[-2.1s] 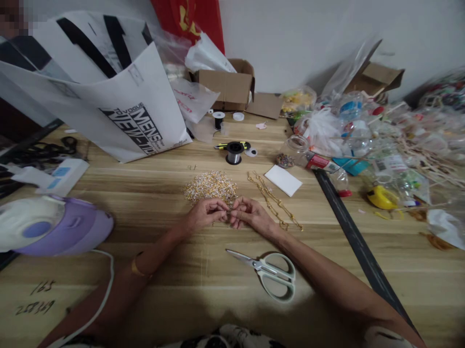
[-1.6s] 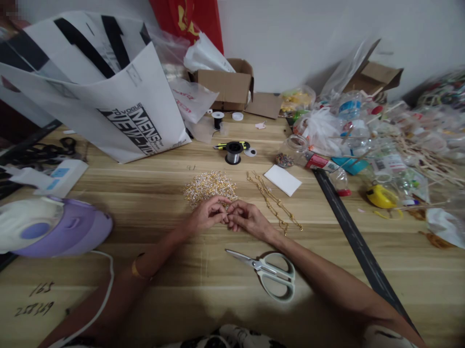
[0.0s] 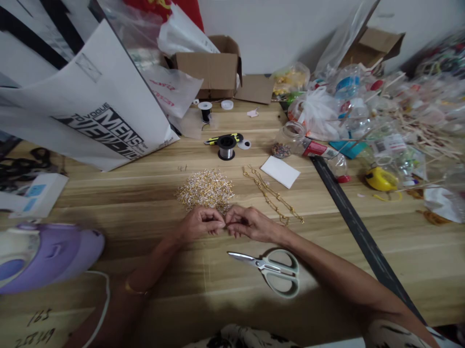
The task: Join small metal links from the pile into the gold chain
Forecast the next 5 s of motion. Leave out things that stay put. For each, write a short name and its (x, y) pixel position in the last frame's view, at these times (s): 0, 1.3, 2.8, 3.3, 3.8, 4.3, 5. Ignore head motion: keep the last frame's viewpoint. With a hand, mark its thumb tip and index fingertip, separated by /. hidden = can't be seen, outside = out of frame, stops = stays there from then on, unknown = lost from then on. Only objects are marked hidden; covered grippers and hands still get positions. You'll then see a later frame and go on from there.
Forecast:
left hand: (226, 226)/(223, 229) (227, 223)/(225, 227) stops
right hand: (229, 230)/(226, 226) (230, 230)/(224, 219) (229, 220)/(227, 219) stops

